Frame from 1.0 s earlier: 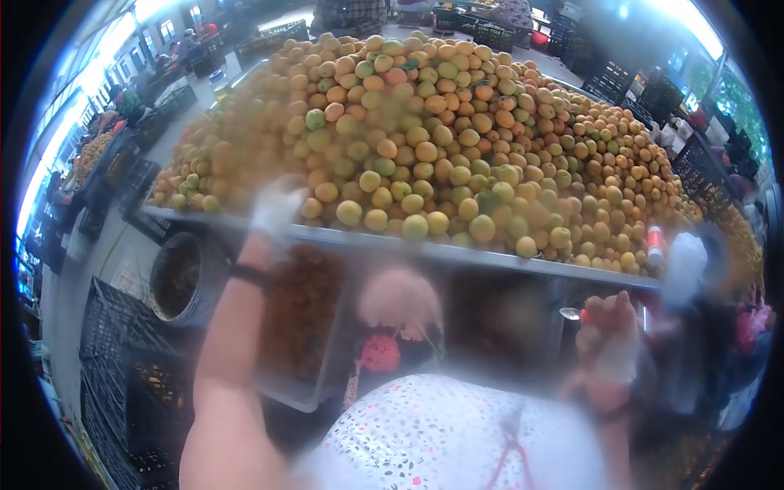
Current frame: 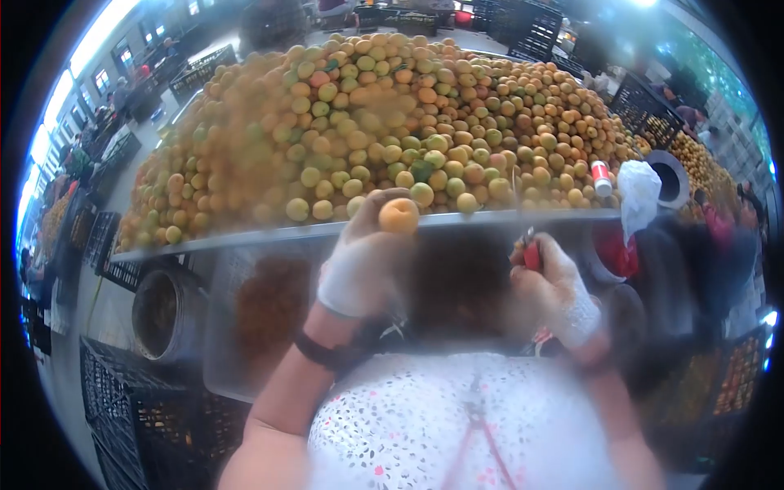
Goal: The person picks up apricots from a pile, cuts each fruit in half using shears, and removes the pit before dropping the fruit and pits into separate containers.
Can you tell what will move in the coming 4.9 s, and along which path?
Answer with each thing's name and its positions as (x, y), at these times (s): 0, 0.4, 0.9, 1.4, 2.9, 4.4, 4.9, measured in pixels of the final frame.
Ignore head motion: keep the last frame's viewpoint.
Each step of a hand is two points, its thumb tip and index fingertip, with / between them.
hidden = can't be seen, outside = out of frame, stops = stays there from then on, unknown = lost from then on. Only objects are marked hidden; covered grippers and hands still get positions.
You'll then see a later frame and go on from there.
red-handled cutting tool: (530, 245) (515, 257) (514, 250) (538, 236) hidden (575, 220) (561, 233)
orange apricot: (398, 217) (476, 252) (495, 253) (511, 241) (519, 204) (549, 250) (537, 256)
left hand: (406, 238)/(405, 195) (489, 285)/(492, 229) (499, 280)/(509, 242) (510, 263)/(515, 224) (512, 199)/(530, 209) (547, 258)/(546, 220) (514, 230)/(543, 239)
right hand: (517, 271)/(515, 263) (522, 279)/(511, 286) (520, 269)/(507, 279) (544, 243)/(523, 256) (522, 251)/(526, 241) (562, 236)/(557, 235) (553, 240)/(553, 240)

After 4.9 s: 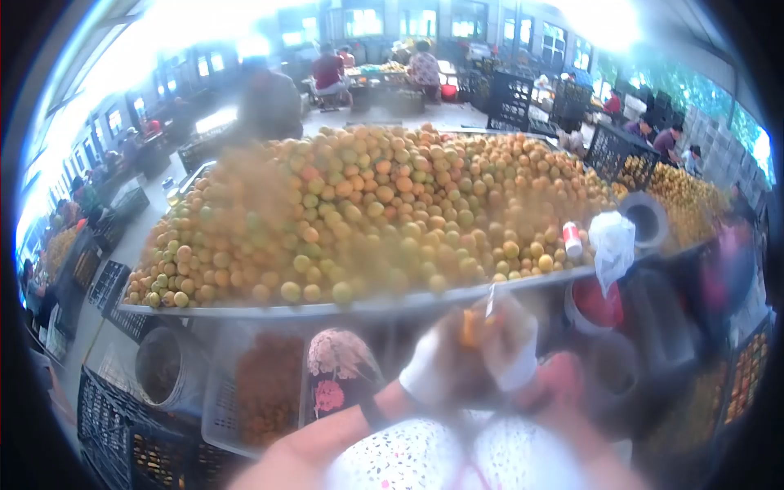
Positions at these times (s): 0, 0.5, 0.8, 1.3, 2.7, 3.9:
red-handled cutting tool: (490, 306) (519, 285) (511, 296) (497, 304) (477, 313) (475, 299)
orange apricot: (472, 327) (493, 309) (485, 320) (480, 319) hidden hidden
left hand: (450, 308)/(480, 312) (470, 317)/(477, 319) (487, 348)/(481, 324) (476, 330)/(484, 316) (250, 326)/(245, 320) (311, 274)/(320, 265)
right hand: (482, 313)/(484, 313) (502, 295)/(494, 299) (501, 307)/(493, 315) (489, 320)/(490, 312) (474, 330)/(480, 322) (482, 305)/(472, 304)

